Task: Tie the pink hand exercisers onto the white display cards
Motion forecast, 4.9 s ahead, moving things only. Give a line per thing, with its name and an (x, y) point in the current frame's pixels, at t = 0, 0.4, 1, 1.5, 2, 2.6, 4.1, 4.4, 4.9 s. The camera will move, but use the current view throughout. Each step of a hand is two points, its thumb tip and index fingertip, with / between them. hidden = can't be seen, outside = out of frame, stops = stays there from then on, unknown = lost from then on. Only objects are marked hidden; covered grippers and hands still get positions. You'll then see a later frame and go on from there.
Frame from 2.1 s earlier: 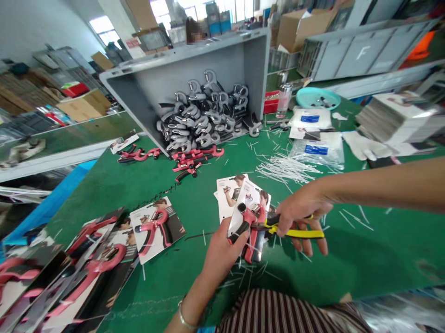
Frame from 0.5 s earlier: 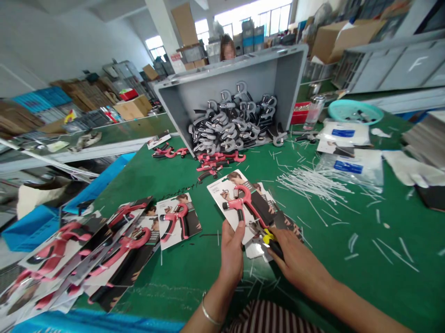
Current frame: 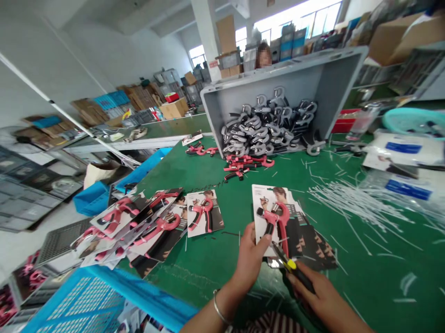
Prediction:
yellow-handled cutting pliers: (293, 270) (311, 283) (325, 280) stops
display card with tied pink exerciser: (273, 220) (204, 205) (196, 214) stops
white display card: (292, 227) (292, 227) (286, 215) (284, 206) (281, 225) (269, 224) (271, 227) (271, 233) (271, 230)
white zip tie: hidden hidden hidden (378, 236) (298, 237) (282, 258) (291, 237) (301, 223) (301, 226)
left hand: (271, 234)/(267, 224) (197, 214)/(192, 208) (273, 221)/(265, 223) (263, 212)/(260, 215) (262, 228)/(259, 232) (276, 257)/(281, 258) (264, 229)/(259, 221) (266, 232)/(265, 225) (264, 232)/(263, 227)
right hand: (288, 271)/(284, 271) (306, 292)/(300, 273) (356, 229)/(358, 232) (381, 241)/(380, 243) (305, 247)/(308, 256) (285, 261)/(291, 265) (289, 237)/(287, 240) (296, 225)/(293, 227) (294, 225)/(290, 224)

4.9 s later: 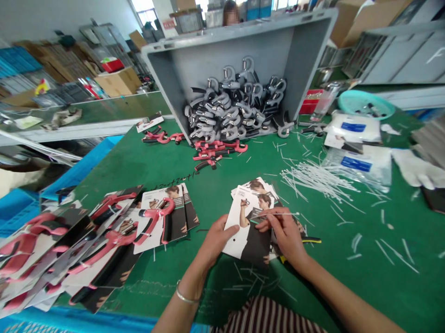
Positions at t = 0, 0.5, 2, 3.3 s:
white zip tie: (277, 215) (271, 218) (273, 225) (262, 218)
left hand: (241, 226)/(240, 219) (233, 212)/(240, 209) (246, 224)/(246, 222) (247, 233)/(246, 219)
right hand: (270, 215)/(266, 213) (264, 219)/(260, 220) (264, 223)/(260, 222) (262, 220)/(258, 221)

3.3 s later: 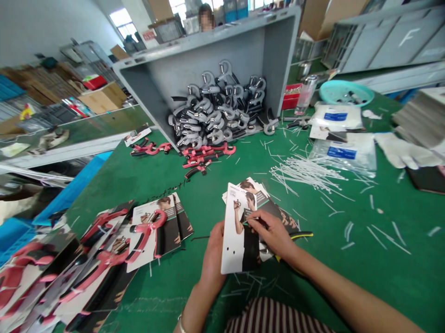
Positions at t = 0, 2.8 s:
left hand: (238, 237)/(237, 222) (240, 230)/(243, 230)

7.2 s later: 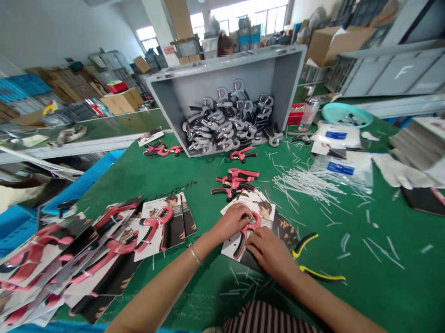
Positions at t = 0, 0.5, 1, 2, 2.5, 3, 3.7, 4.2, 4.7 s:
pink hand exerciser: (250, 227) (253, 227) (252, 233) (253, 235) (252, 235) (250, 235) (254, 234) (251, 236) (253, 227)
left hand: (252, 219)/(256, 219) (254, 223)/(257, 224) (249, 225)/(252, 226) (249, 227)/(253, 226) (248, 228)/(252, 226) (247, 226)/(250, 231) (250, 237)/(252, 240) (246, 258)/(233, 235) (238, 234)/(235, 225)
right hand: (251, 244)/(248, 244) (248, 241)/(246, 242) (252, 248)/(248, 249) (251, 236)/(253, 244) (250, 235)/(252, 243) (250, 230)/(249, 236) (253, 226)/(251, 213) (274, 201)/(270, 201) (287, 190)/(288, 193)

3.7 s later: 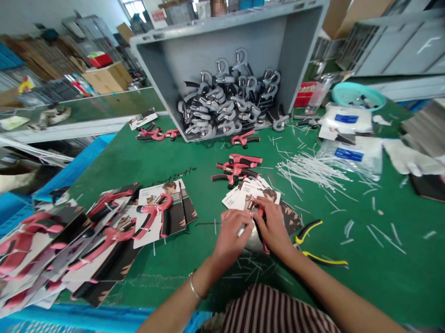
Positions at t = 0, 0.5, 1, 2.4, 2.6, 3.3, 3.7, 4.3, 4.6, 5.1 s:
white display card: (252, 227) (253, 223) (253, 217) (285, 271) (282, 269) (285, 272) (285, 281) (283, 289) (280, 287) (283, 289)
pink hand exerciser: (258, 222) (254, 224) (256, 215) (277, 273) (275, 273) (280, 282) (283, 290) (271, 297) (273, 295) (280, 291)
white zip tie: (250, 216) (252, 219) (256, 210) (283, 274) (280, 273) hidden hidden hidden hidden hidden
white zip tie: hidden hidden (286, 173) (285, 196) (284, 200) (271, 246) (283, 250) (268, 316) (271, 308) (249, 305)
left hand: (254, 226)/(256, 228) (249, 246)/(236, 223) (241, 223)/(238, 214) (263, 240)/(259, 233) (262, 246)/(259, 236) (269, 249)/(265, 238) (259, 255)/(262, 257) (243, 285)/(254, 284) (245, 281)/(254, 283) (252, 271)/(260, 264)
right hand: (256, 214)/(254, 201) (279, 189)/(275, 189) (291, 177)/(292, 181) (288, 188)/(286, 193) (286, 200)/(286, 203) (276, 251)/(271, 249) (274, 257)/(272, 258) (265, 297)/(258, 266) (264, 290)/(257, 263) (269, 277)/(263, 256)

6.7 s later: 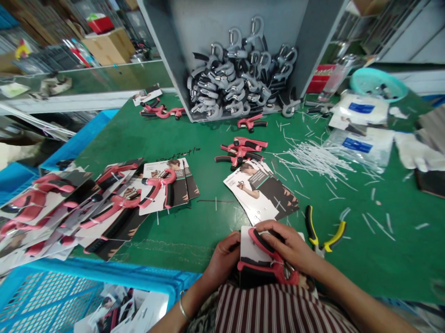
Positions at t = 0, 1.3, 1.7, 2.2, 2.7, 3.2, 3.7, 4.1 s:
white zip tie: (241, 272) (244, 271) (242, 271) (247, 256) (248, 253) (252, 248) (251, 252) (251, 252)
left hand: (248, 246)/(253, 243) (258, 236)/(261, 228) (256, 239)/(254, 241) (253, 242)/(251, 242) (250, 241)/(250, 243) (254, 247)/(253, 227) (256, 247)/(251, 218) (257, 248)/(254, 222)
right hand: (265, 235)/(256, 232) (271, 228)/(262, 225) (267, 225)/(261, 231) (260, 223)/(254, 219) (258, 220)/(256, 224) (262, 229)/(259, 228) (252, 230)/(255, 231) unknown

